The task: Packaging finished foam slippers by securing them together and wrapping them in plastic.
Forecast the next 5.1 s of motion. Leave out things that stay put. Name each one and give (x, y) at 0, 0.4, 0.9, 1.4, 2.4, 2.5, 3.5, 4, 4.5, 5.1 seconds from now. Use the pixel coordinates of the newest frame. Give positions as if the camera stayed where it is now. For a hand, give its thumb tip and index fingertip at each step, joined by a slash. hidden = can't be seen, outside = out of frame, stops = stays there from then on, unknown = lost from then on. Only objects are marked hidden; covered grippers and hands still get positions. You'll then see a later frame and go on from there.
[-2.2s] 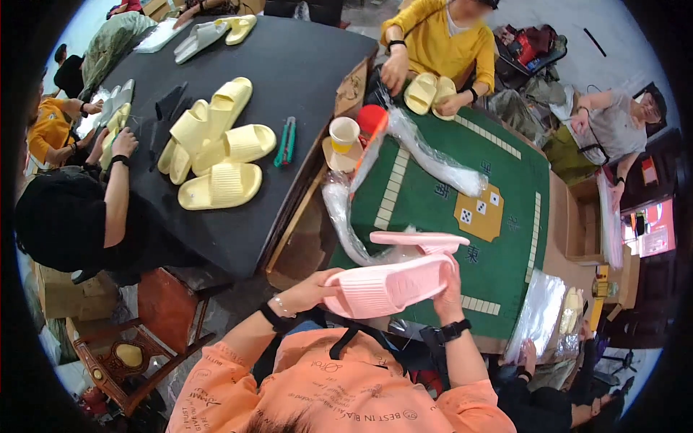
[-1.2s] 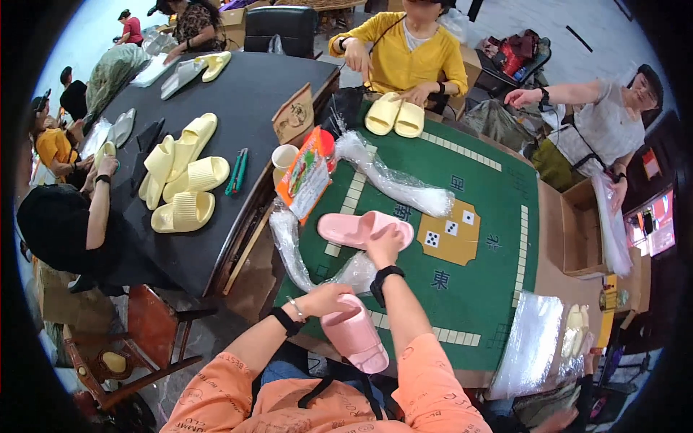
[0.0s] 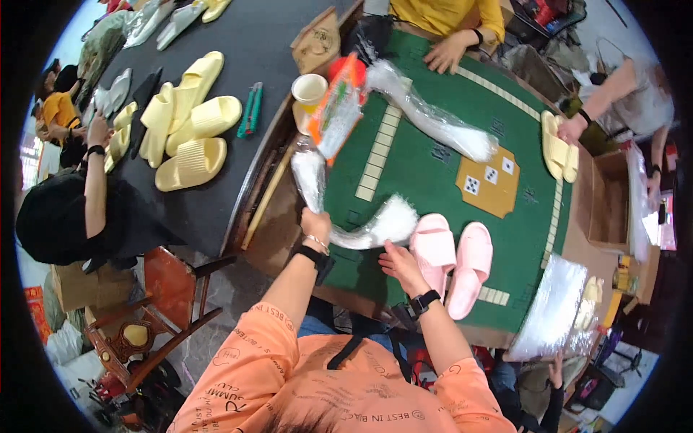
bundle of white plastic ties: (334, 234) (334, 248) (321, 240) (322, 228) (367, 215) (367, 214) (365, 218) (363, 215) (356, 204) (358, 201)
clear plastic sleeve: (342, 237) (343, 251) (328, 246) (323, 234) (378, 221) (375, 219) (372, 220) (370, 221) (368, 213) (366, 206)
left hand: (329, 213)/(315, 209) (320, 228)/(315, 218) (321, 216)/(321, 207) (332, 211)/(336, 204) (361, 221)/(366, 220) (364, 220)/(369, 218) (303, 225)/(319, 205) (352, 272)/(363, 238) (388, 261)/(380, 247) (252, 189)/(241, 179)
right hand: (392, 243)/(387, 253) (399, 214)/(397, 210) (415, 231)/(405, 227) (385, 185)/(400, 162) (374, 294)/(390, 274) (372, 292)/(386, 273) (409, 231)/(405, 227) (433, 282)/(450, 275) (416, 258)/(416, 257) (428, 252)/(438, 233)

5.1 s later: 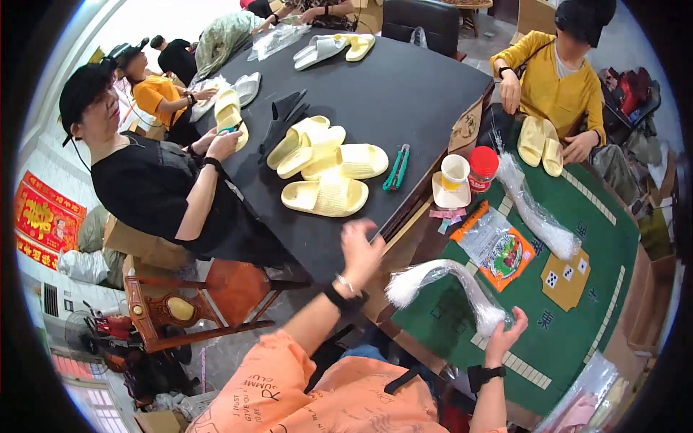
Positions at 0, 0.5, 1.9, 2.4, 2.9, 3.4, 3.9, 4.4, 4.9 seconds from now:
pink foam slipper: (579, 414) (579, 414) (579, 414) outside (584, 419) (578, 393) (582, 361) (532, 306) (531, 301)
pink foam slipper: (592, 396) (592, 396) (592, 396) outside (601, 413) (596, 394) (596, 369) (559, 315) (547, 325)
yellow foam slipper: (325, 196) (322, 201) (590, 403) stops
yellow foam slipper: (349, 162) (350, 162) (570, 388) stops
left hand: (379, 237)/(370, 226) (334, 181)/(325, 167) unknown
right hand: (504, 325)/(517, 310) (475, 309)/(478, 300) outside outside outside (580, 398)/(590, 397) (581, 365)/(580, 366) (535, 321)/(538, 323) (487, 322)/(495, 325)

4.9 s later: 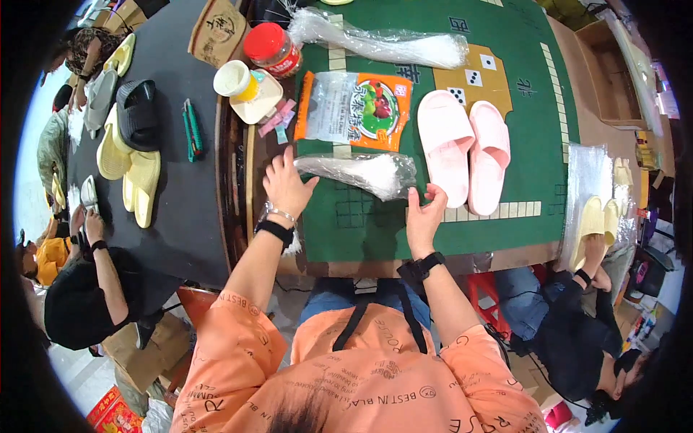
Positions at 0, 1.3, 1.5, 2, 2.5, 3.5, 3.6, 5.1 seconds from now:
left hand: (308, 179)/(288, 151) (287, 192)/(278, 169) (353, 210)/(347, 186) (401, 191)/(403, 197) (406, 199)/(402, 201) (285, 223)/(260, 211) (286, 221)/(262, 208) (406, 185)/(405, 185)
right hand: (409, 194)/(422, 190) (423, 206)/(427, 205) (438, 188)/(442, 182) (415, 193)/(414, 193) (413, 199)/(409, 199) (438, 166)/(438, 167) (436, 166)/(435, 167) (417, 179)/(413, 180)

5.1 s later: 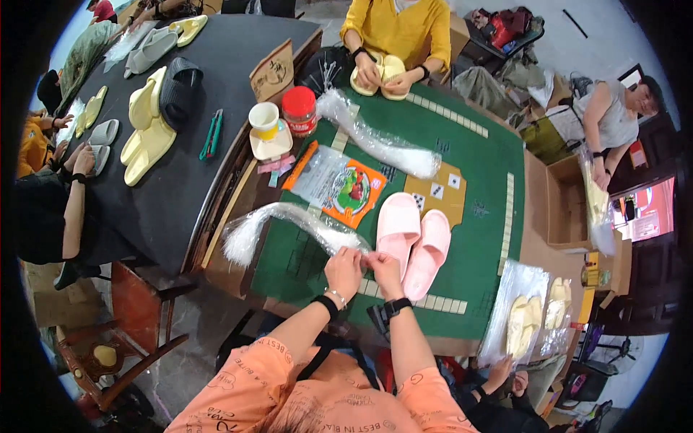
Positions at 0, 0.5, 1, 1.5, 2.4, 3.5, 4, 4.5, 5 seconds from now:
left hand: (360, 255)/(358, 255) (364, 258)/(362, 257) (355, 251)/(354, 254) (354, 248)/(351, 250) (354, 236)/(351, 234) (366, 226)/(361, 229) (344, 250)/(341, 238) (357, 253)/(354, 257) (356, 257)/(356, 255)

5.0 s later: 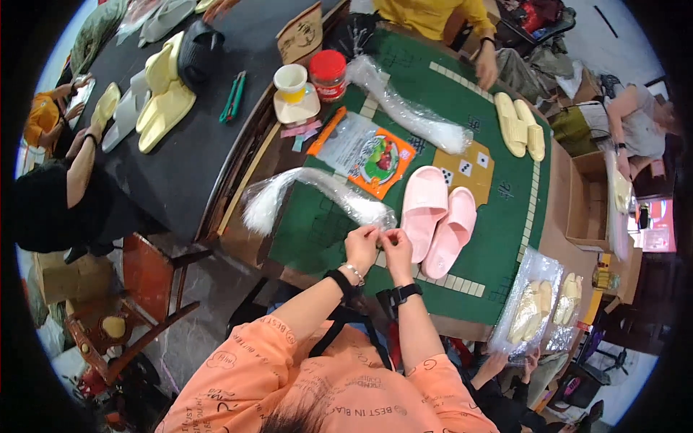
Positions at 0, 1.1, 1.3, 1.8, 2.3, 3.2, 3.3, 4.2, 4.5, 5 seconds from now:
bundle of white plastic ties: (309, 175) (309, 178) (313, 177) (315, 178) (315, 187) (307, 182) (307, 182) (316, 183) (342, 190) (353, 200)
clear plastic sleeve: (317, 180) (318, 183) (321, 182) (323, 184) (322, 194) (315, 186) (315, 186) (324, 188) (346, 199) (352, 213)
left hand: (376, 231)/(375, 229) (366, 240)/(363, 234) (367, 239)/(364, 231) (363, 231)/(359, 231) (359, 239)/(352, 241) (271, 225)/(278, 224) (271, 225)/(277, 223) (272, 209)/(279, 207) (310, 184)/(298, 178) (329, 182)/(315, 180)
right hand: (383, 234)/(384, 233) (368, 239)/(368, 246) (367, 238)/(367, 241) (371, 230)/(375, 235) (444, 160)/(453, 154) (376, 187)/(369, 196) (376, 186)/(370, 196) (352, 228)/(364, 209) (356, 256)/(369, 244) (344, 188)/(356, 161)

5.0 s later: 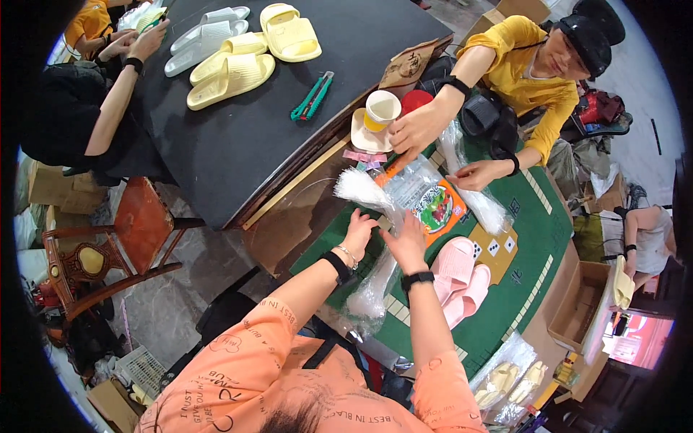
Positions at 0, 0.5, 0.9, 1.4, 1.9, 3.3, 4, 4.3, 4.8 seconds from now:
bundle of white plastic ties: (390, 244) (387, 254) (398, 273) (388, 297) (399, 275) (535, 340) (519, 346) (519, 344) (498, 311)
clear plastic sleeve: (387, 258) (385, 264) (395, 282) (396, 307) (410, 284) (367, 227) (360, 226) stops
left hand: (376, 220)/(359, 208) (397, 222)/(394, 213) (416, 272)/(423, 257) (412, 310)/(408, 316) (385, 307)/(396, 294) (341, 224)/(364, 201) (445, 239)/(442, 219) (442, 231)/(441, 224) (437, 281)/(441, 273)
right hand: (388, 231)/(410, 211) (401, 246)/(411, 224) (445, 247)/(444, 240) (425, 319)/(416, 285) (459, 308)/(460, 293) (521, 346)/(512, 348) (502, 352)/(492, 350) (503, 346)/(494, 345) (495, 320)/(490, 315)

